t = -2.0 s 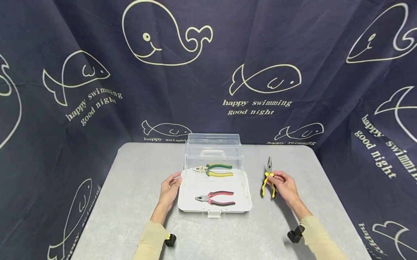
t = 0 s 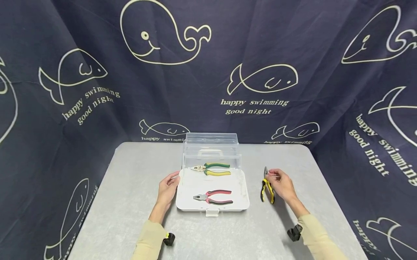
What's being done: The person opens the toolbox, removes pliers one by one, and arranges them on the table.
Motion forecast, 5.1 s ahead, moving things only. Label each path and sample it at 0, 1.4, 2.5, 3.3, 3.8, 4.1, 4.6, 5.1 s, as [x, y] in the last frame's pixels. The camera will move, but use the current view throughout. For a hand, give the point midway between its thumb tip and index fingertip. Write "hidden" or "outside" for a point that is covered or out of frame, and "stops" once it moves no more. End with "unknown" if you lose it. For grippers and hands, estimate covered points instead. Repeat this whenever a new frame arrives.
right hand: [272, 174] [246, 161] [222, 161] [210, 168] [209, 168] [209, 170] [209, 172] [207, 175]

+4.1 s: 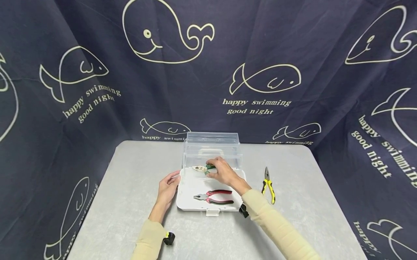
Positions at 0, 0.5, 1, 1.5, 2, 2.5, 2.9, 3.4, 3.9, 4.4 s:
green and yellow pliers: [211, 169] [210, 170] [209, 173] [213, 168] [220, 160] [230, 157] [239, 158] [251, 161] [261, 165] [272, 174]
right hand: [210, 170] [210, 172] [208, 175] [212, 171] [220, 162] [231, 155] [241, 153] [253, 156] [264, 161] [274, 169]

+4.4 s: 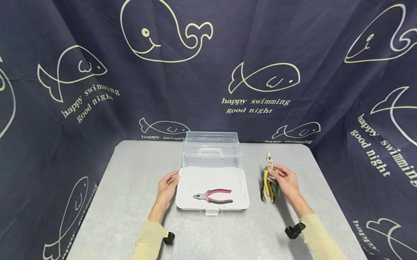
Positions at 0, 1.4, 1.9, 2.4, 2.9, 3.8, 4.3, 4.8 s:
green and yellow pliers: [271, 173] [284, 190] stops
right hand: [273, 168] [290, 187] [290, 185] [279, 183] [262, 183] [235, 186] [223, 190] [218, 191]

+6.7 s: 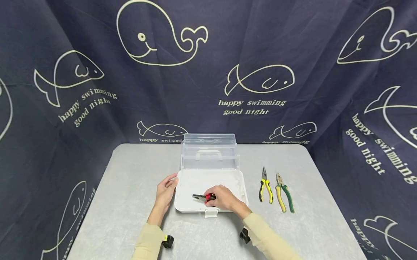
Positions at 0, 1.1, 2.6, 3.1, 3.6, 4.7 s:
red and black pliers: [210, 197] [226, 184] [268, 179] [281, 183] [292, 186] [302, 196]
right hand: [209, 203] [225, 184] [271, 174] [284, 177] [295, 180] [306, 192]

